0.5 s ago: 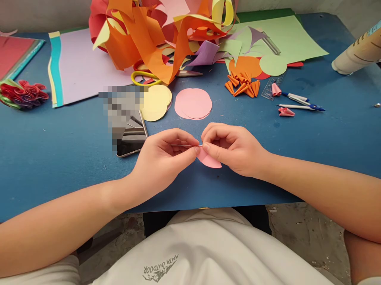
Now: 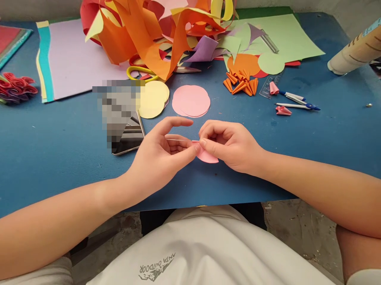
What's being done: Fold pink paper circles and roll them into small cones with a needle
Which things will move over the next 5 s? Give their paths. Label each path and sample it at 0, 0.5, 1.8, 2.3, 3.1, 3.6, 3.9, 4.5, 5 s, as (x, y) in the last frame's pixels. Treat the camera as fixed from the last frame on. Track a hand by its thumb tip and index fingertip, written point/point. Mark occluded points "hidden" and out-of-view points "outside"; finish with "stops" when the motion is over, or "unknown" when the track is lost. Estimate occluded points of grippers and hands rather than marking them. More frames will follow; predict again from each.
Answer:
pink folded paper circle: (207, 154) (203, 156) (196, 156) (192, 149) (189, 145) (187, 144) (190, 147) (191, 141) (192, 148)
thin metal needle: (183, 140) (183, 142) hidden hidden hidden (200, 133) (204, 134) (213, 136) (214, 142)
left hand: (202, 152)/(194, 128) (202, 153)/(190, 130) (200, 150)/(192, 132) (200, 155)/(195, 145) (197, 150)/(196, 152) (198, 147)/(195, 150) (202, 153)/(201, 154) (203, 153)/(201, 145) (204, 156)/(196, 162)
right hand: (198, 145)/(206, 149) (197, 148)/(207, 151) (201, 151)/(203, 155) (204, 151)/(202, 155) (202, 151)/(203, 152) (199, 152)/(202, 148) (201, 144)/(205, 147) (202, 148)/(203, 146) (200, 151)/(209, 153)

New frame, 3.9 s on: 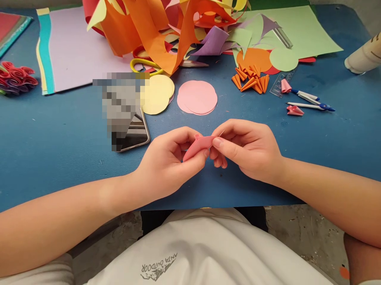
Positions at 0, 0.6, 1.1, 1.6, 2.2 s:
thin metal needle: (213, 133) (222, 136) (223, 141) stops
left hand: (209, 152)/(209, 154) (210, 153)/(209, 144) (211, 156)/(203, 163) (209, 154)/(205, 160) (206, 150)/(206, 160)
right hand: (210, 144)/(213, 146) (210, 148)/(211, 145) (208, 151)/(217, 153) (208, 150)/(216, 152) (205, 154)/(214, 150)

